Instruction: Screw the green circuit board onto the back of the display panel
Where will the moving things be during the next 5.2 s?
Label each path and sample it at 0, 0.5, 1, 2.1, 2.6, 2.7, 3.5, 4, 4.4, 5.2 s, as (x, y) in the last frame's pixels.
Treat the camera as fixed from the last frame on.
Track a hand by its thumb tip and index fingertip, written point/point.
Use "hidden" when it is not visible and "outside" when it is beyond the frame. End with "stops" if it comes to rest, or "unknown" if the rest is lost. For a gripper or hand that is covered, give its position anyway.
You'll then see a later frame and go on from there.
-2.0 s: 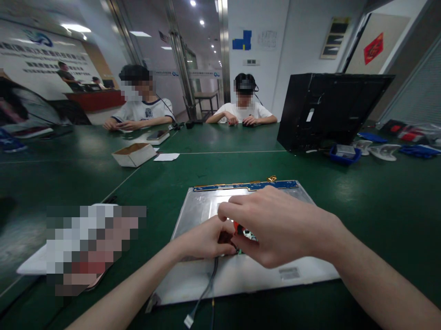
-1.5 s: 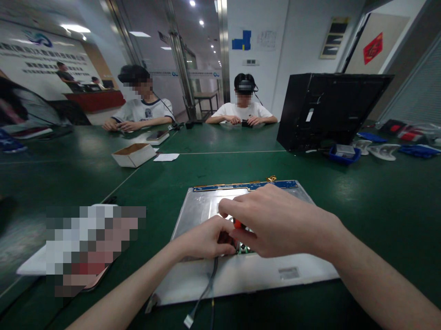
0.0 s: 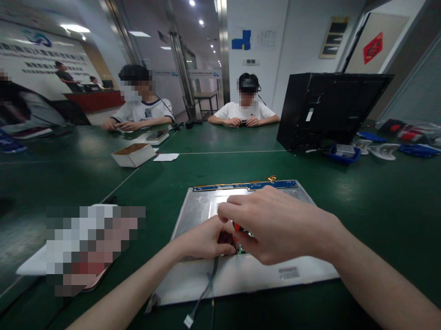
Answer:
right hand: (240, 240)/(235, 232) (240, 239)/(234, 233) (233, 232)/(233, 226) (236, 235)/(233, 230) (238, 241)/(234, 234) (234, 234)/(233, 229) (236, 237)/(234, 231) (240, 242)/(234, 235) (235, 237)/(235, 231) (238, 239)/(235, 233)

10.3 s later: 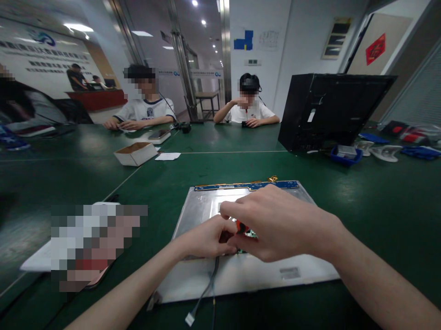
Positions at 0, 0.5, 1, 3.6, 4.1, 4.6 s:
right hand: (236, 242)/(236, 230) (235, 229)/(235, 226) (234, 229)/(237, 225) (239, 241)/(231, 232) (234, 230)/(235, 228) (231, 237)/(234, 226)

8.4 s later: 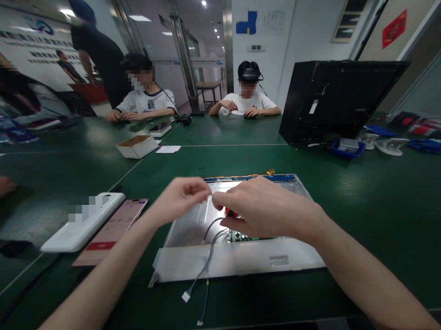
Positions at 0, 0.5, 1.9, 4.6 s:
left hand: (218, 204)/(218, 207) (227, 242)/(229, 241) stops

